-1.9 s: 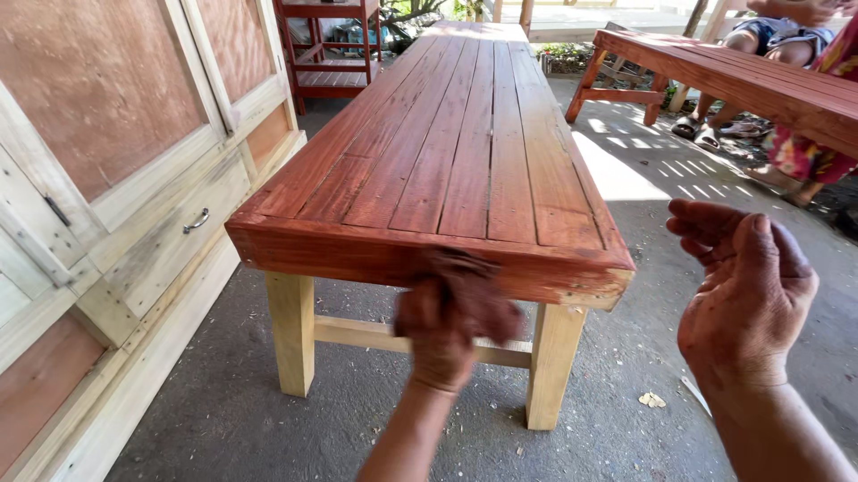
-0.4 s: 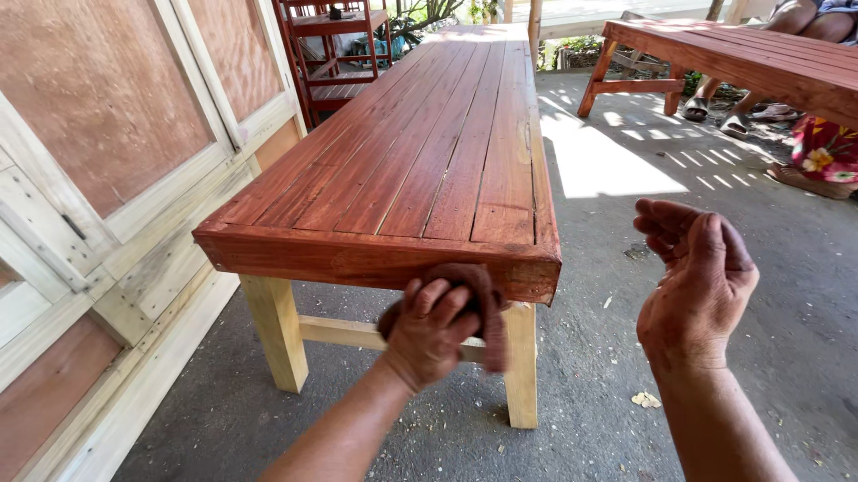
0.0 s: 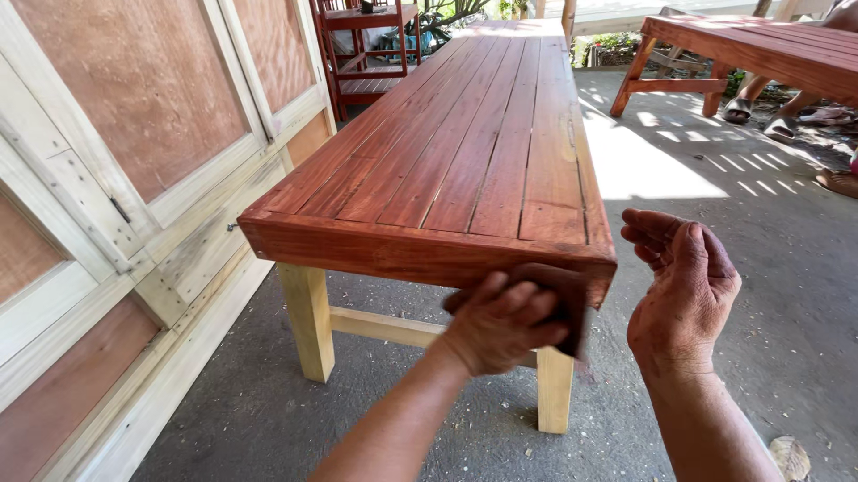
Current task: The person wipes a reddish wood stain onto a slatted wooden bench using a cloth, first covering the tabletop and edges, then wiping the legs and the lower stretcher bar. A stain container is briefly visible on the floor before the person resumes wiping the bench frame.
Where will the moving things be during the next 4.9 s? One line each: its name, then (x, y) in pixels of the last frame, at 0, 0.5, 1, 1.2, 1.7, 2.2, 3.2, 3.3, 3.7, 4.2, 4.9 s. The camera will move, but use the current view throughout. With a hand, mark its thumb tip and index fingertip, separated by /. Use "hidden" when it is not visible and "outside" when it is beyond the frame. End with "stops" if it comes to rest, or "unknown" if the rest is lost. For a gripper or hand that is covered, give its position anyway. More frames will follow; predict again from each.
reddish-brown stained cloth: (550, 297) (246, 276) (364, 261) (495, 273) (719, 374) (725, 422) (675, 427) (670, 424) (593, 415) (491, 312) (629, 354)
left hand: (541, 338)/(561, 333) (199, 233)/(205, 224) (373, 269)/(332, 248) (514, 299)/(481, 272) (717, 356)/(695, 312) (708, 373)/(714, 341) (624, 431)/(598, 432) (629, 458)/(620, 455) (588, 379)/(594, 359) (520, 312)/(466, 283) (665, 356)/(659, 335)
right hand: (692, 225)/(651, 223) (680, 224)/(640, 225) (725, 226)/(682, 223) (771, 222)/(721, 219) (737, 259)/(681, 279) (792, 356)/(709, 357) (724, 365)/(709, 317) (714, 356)/(691, 321) (613, 376)/(563, 388) (513, 365)/(501, 351) (642, 403)/(617, 388)

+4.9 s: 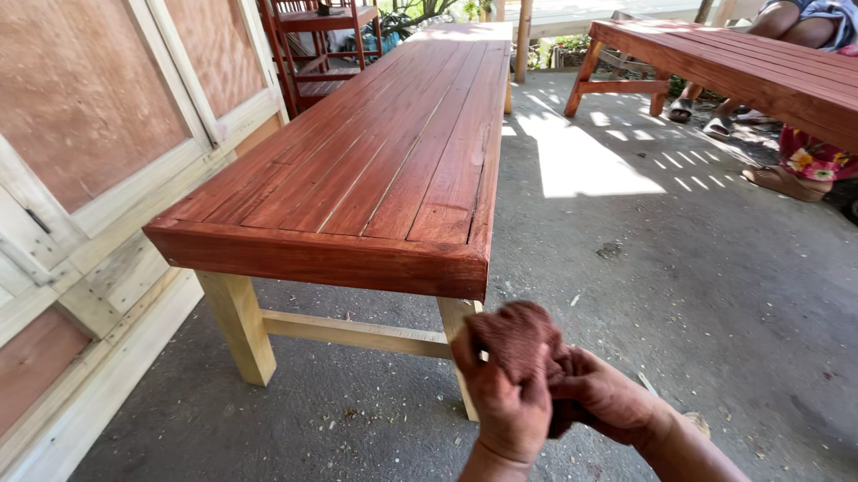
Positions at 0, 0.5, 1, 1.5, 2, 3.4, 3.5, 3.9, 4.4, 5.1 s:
reddish-brown stained cloth: (523, 343) (467, 278) (286, 277) (193, 297) (247, 341) (262, 323) (260, 293) (260, 313) (278, 270) (244, 338)
left hand: (544, 344)/(535, 325) (440, 302)/(451, 280) (274, 281)/(265, 260) (181, 282)/(169, 267) (222, 325)/(226, 310) (223, 300)/(218, 299) (228, 282)/(214, 285) (196, 285)/(194, 285) (274, 260)/(244, 257) (206, 304)/(212, 290)
right hand: (539, 388)/(522, 375) (442, 323)/(434, 316) (266, 307)/(264, 304) (197, 321)/(201, 311) (273, 342)/(281, 338) (286, 334)/(284, 329) (284, 315)/(279, 317) (269, 313)/(280, 315) (309, 309)/(300, 306) (271, 321)/(268, 322)

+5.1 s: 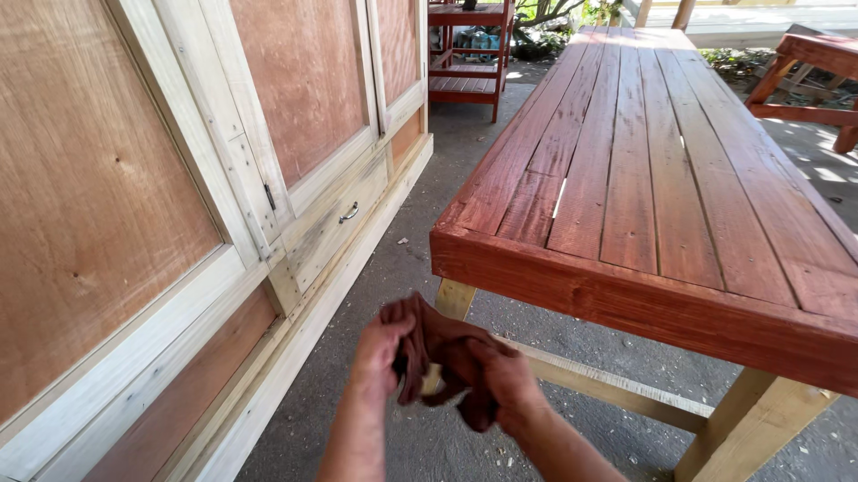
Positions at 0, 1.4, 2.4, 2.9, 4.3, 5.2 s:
reddish-brown stained cloth: (442, 351) (472, 388) (494, 379) (541, 346) (433, 364) (490, 402)
left hand: (415, 309)/(413, 293) (475, 333)/(464, 315) (433, 321)/(415, 325) (495, 294)/(476, 272) (473, 317)/(455, 306) (421, 336)/(408, 328)
right hand: (471, 338)/(459, 336) (456, 399)/(433, 371) (508, 390)/(487, 400) (559, 379)/(536, 383) (527, 394)/(508, 400) (499, 403)/(491, 383)

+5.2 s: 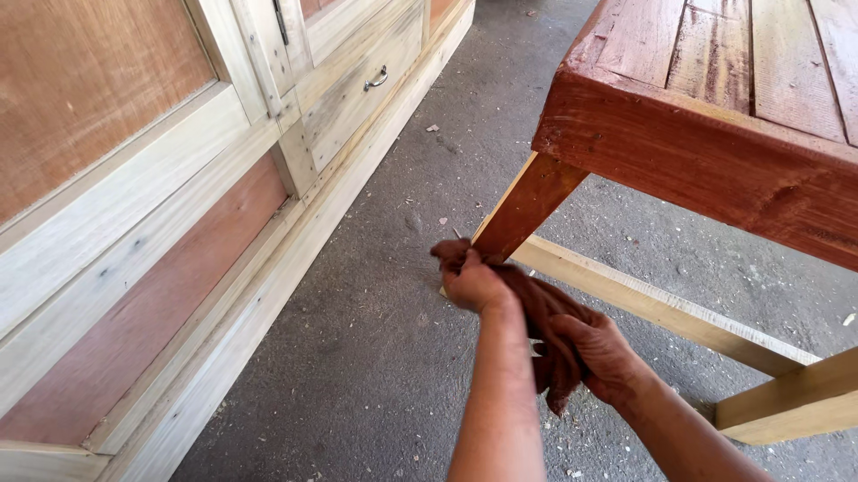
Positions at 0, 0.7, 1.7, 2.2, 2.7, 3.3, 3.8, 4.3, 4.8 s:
reddish-brown stained cloth: (539, 315) (515, 345) (542, 283) (509, 378) (555, 379) (551, 363) (511, 312) (526, 376) (529, 377)
left hand: (465, 234)/(449, 223) (425, 260)/(420, 255) (447, 257)/(461, 256) (438, 282)/(420, 272) (490, 293)/(492, 285) (462, 282)/(450, 272) (470, 236)/(489, 235) (426, 273)/(423, 264) (424, 281)/(415, 282)
right hand: (551, 317)/(537, 295) (506, 345)/(500, 339) (622, 349)/(595, 344) (503, 379)/(490, 363) (564, 382)/(540, 360) (552, 367)/(538, 351) (562, 355)/(544, 348) (516, 383)/(503, 367) (529, 372)/(512, 365)

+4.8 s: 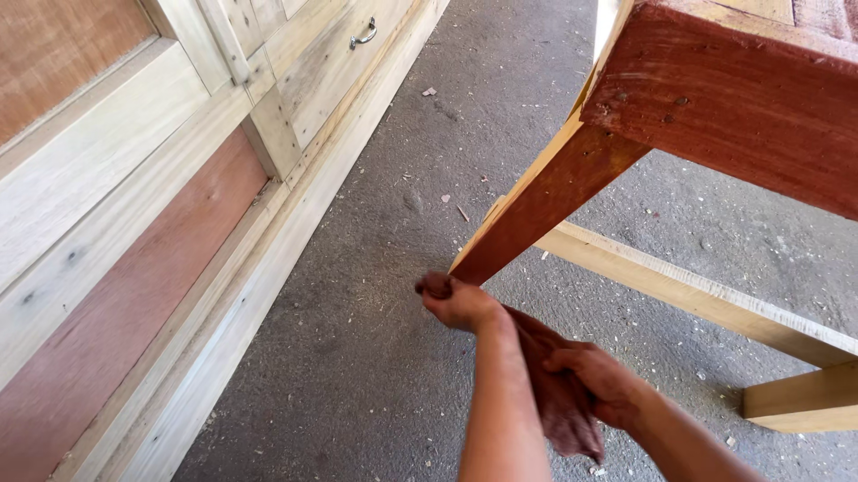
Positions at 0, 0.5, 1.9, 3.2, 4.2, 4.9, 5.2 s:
reddish-brown stained cloth: (547, 368) (549, 379) (621, 365) (545, 339) (483, 323) (460, 366) (459, 325)
left hand: (428, 268)/(418, 269) (456, 279)/(440, 272) (524, 216)/(487, 212) (544, 322)/(561, 312) (489, 351)/(473, 325) (476, 356)/(473, 341) (468, 341)/(454, 309)
right hand: (545, 362)/(525, 352) (542, 373)/(520, 353) (612, 404)/(597, 357) (598, 281)/(546, 262) (486, 243)/(491, 244) (482, 277)/(473, 286) (489, 250)/(491, 247)

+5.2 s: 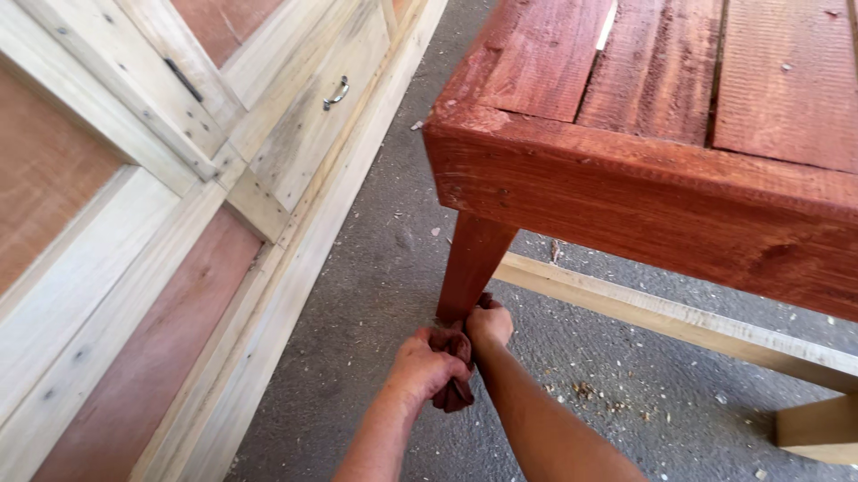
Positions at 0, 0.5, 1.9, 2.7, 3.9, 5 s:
reddish-brown stained cloth: (453, 359) (451, 356) (478, 330) (435, 367) (485, 368) (459, 367)
left hand: (465, 374)/(453, 341) (454, 365)/(449, 333) (478, 367)/(477, 316) (438, 333)/(439, 300) (499, 390)/(497, 360) (462, 382)/(465, 339)
right hand: (471, 284)/(476, 279) (483, 264)/(481, 257) (513, 223)/(508, 214) (454, 320)/(447, 312) (534, 301)/(530, 293) (471, 267)/(462, 232)

